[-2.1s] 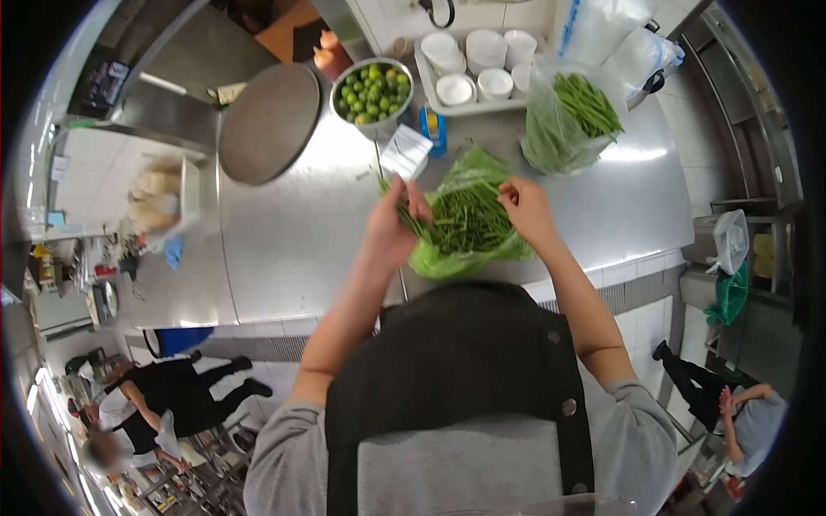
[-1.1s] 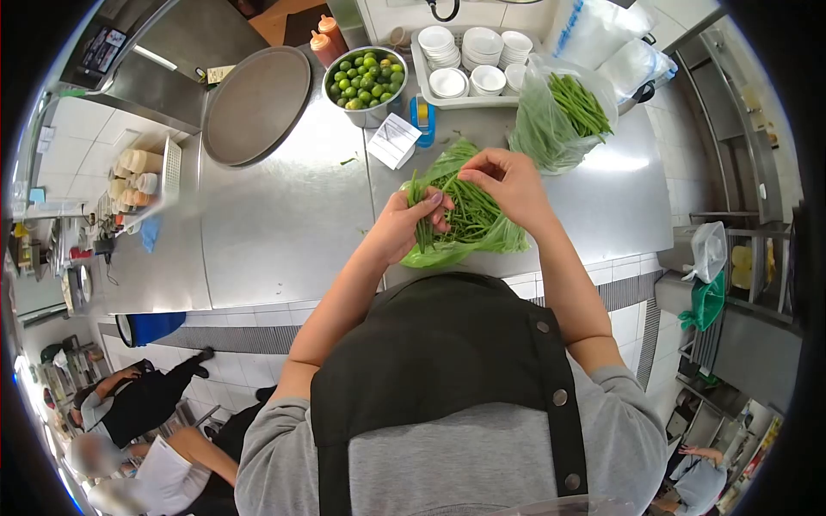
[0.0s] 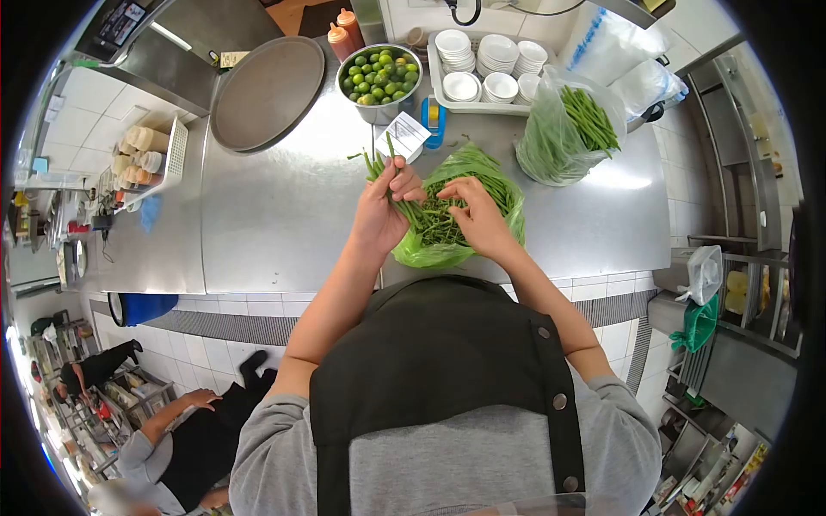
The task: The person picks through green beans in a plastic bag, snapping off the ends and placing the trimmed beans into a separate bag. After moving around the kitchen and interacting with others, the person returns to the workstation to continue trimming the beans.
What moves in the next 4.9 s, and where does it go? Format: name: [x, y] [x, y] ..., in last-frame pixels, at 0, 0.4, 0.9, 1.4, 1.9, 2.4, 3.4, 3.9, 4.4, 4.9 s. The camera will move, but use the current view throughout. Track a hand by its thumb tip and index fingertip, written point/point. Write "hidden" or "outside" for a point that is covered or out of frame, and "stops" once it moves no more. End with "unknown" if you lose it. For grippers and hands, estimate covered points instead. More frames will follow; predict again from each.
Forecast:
bunch of green beans: [392, 188] [390, 207] [391, 221] [413, 235] [432, 248] [419, 202] [380, 183] [387, 205] [408, 213] [429, 206]
left hand: [388, 160]/[397, 165] [372, 165]/[381, 191] [397, 189]/[394, 211] [434, 201]/[449, 215] [456, 230]/[436, 248] [455, 196]/[453, 195] [414, 167]/[417, 168] [401, 185]/[406, 192] [420, 197]/[424, 208] [459, 210]/[458, 206]
right hand: [445, 204]/[448, 205] [417, 240]/[423, 238] [461, 193]/[472, 191] [472, 199]/[472, 187] [476, 210]/[477, 199] [460, 209]/[464, 200] [439, 208]/[444, 202] [441, 238]/[442, 234] [479, 188]/[475, 179] [474, 204]/[477, 200]

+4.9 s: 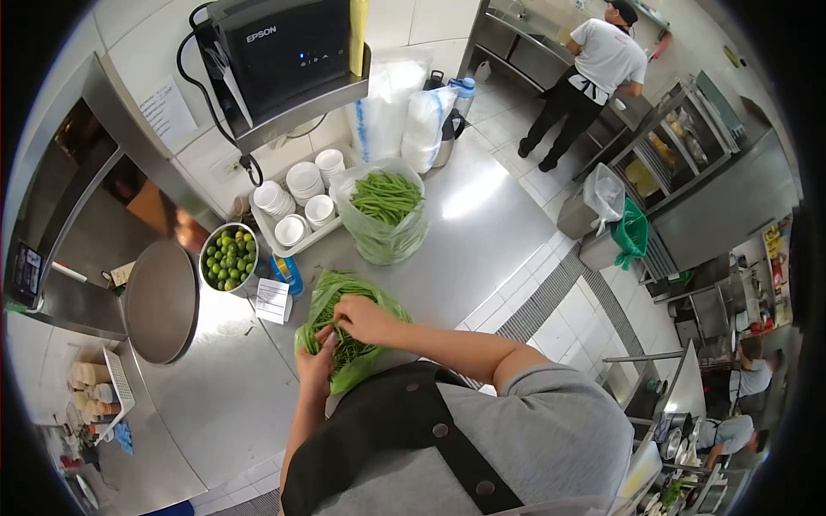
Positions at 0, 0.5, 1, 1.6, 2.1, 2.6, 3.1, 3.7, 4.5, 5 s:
bunch of green beans: [311, 346] [262, 337] [306, 350] [300, 353] [270, 361] [268, 368] [327, 377] [322, 385] [291, 343] [314, 353]
left hand: [333, 335]/[332, 332] [276, 318]/[280, 315] [321, 341]/[324, 337] [311, 342]/[313, 342] [268, 338]/[275, 336] [271, 347]/[278, 344] [317, 348]/[323, 362] [319, 353]/[331, 361] [309, 327]/[313, 324] [332, 343]/[333, 341]
right hand: [343, 323]/[343, 318] [345, 329]/[342, 320] [320, 330]/[327, 328] [332, 332]/[331, 331] [320, 347]/[323, 349] [347, 327]/[348, 331] [359, 306]/[352, 293] [357, 307]/[352, 306] [328, 333]/[324, 328] [328, 329]/[329, 325]

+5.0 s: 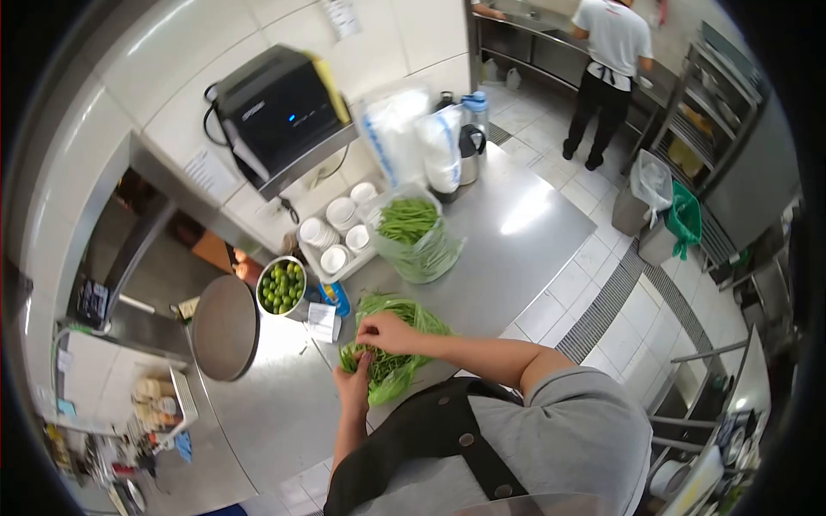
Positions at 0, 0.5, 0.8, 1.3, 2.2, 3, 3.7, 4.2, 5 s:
bunch of green beans: [350, 364] [363, 391] [384, 437] [410, 462] [564, 327] [429, 335] [384, 357] [406, 366] [354, 338]
left hand: [366, 354]/[368, 353] [382, 382]/[381, 383] [400, 425]/[397, 423] [418, 447]/[417, 445] [535, 305]/[541, 302] [411, 317]/[421, 318] [384, 334]/[379, 356] [409, 344]/[405, 357] [372, 326]/[376, 328]
right hand: [361, 341]/[363, 338] [379, 374]/[381, 369] [395, 363]/[398, 358] [450, 454]/[448, 444] [594, 306]/[587, 306] [476, 313]/[471, 311] [405, 330]/[403, 321] [402, 319]/[399, 308] [394, 322]/[393, 321]

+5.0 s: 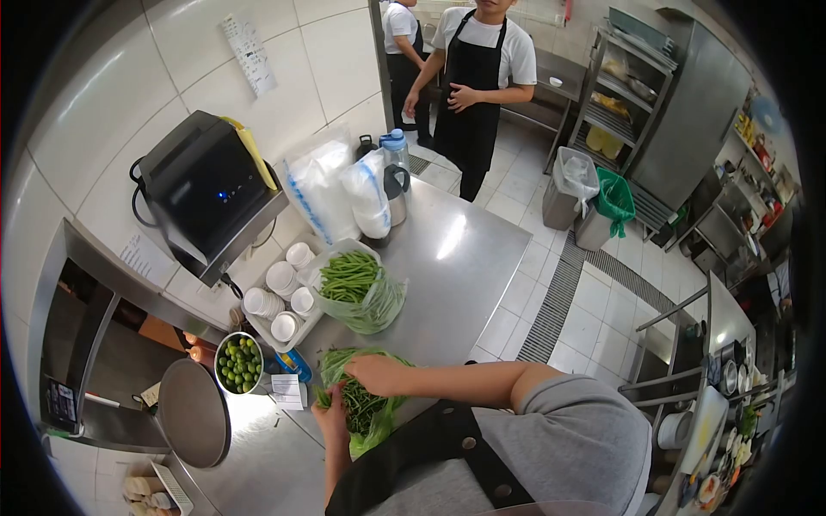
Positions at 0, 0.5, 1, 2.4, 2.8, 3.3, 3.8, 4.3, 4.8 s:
bunch of green beans: [325, 402] [329, 402] [331, 401] [299, 409] [310, 400] [329, 415] [336, 410] [344, 409] [332, 407]
left hand: [339, 387]/[344, 388] [349, 389]/[346, 392] [348, 389]/[349, 387] [307, 387]/[310, 390] [308, 382]/[311, 380] [314, 398]/[326, 400] [327, 391]/[337, 390] [338, 392]/[344, 391] [345, 396]/[341, 385]
right hand: [360, 379]/[359, 378] [343, 383]/[344, 379] [349, 373]/[351, 373] [345, 402]/[348, 397] [346, 411]/[338, 406] [363, 381]/[362, 381] [380, 374]/[371, 362] [373, 374]/[369, 367] [359, 376]/[352, 371]

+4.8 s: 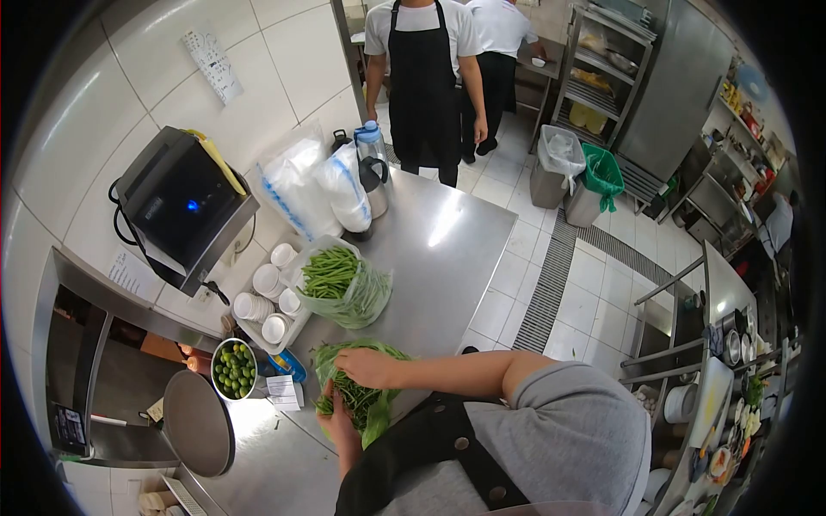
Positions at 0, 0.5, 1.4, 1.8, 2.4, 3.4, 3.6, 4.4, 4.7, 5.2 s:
bunch of green beans: [325, 405] [325, 401] [324, 403] [331, 399] [307, 409] [286, 407] [283, 401] [304, 426] [370, 419] [382, 420]
left hand: [337, 393]/[332, 382] [333, 389]/[336, 384] [329, 388]/[335, 381] [349, 387]/[349, 386] [316, 388]/[316, 390] [281, 389]/[283, 391] [278, 382]/[280, 384] [298, 408]/[301, 411] [358, 394]/[364, 405] [384, 402]/[389, 413]
right hand: [348, 372]/[341, 368] [367, 374]/[363, 369] [343, 377]/[345, 374] [337, 373]/[338, 370] [343, 396]/[348, 398] unknown

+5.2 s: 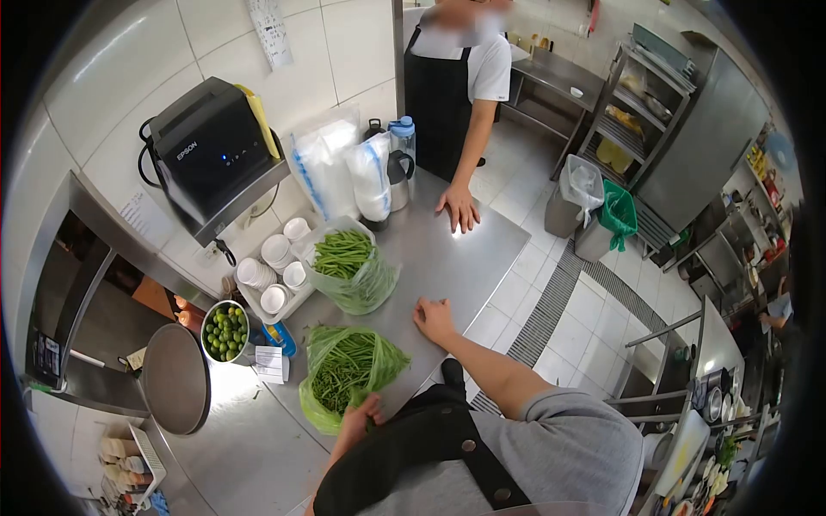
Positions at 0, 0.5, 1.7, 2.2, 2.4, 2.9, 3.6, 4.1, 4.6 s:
bunch of green beans: [365, 408] [350, 408] [340, 389] [314, 221] [334, 248] hidden hidden hidden hidden
left hand: [370, 390]/[373, 402] [358, 393]/[349, 405] [363, 406]/[349, 406] [372, 404]/[352, 412] [372, 403]/[352, 411] [368, 397]/[353, 407] [362, 286]/[355, 266] [359, 270]/[359, 268] [315, 265]/[313, 262]
right hand: [417, 312]/[420, 310] [398, 319]/[402, 320] [325, 391]/[327, 400] [314, 231]/[317, 228] [338, 241]/[337, 234] [354, 235]/[352, 221] [374, 248]/[363, 241] [376, 236]/[364, 234] [370, 227]/[369, 224]

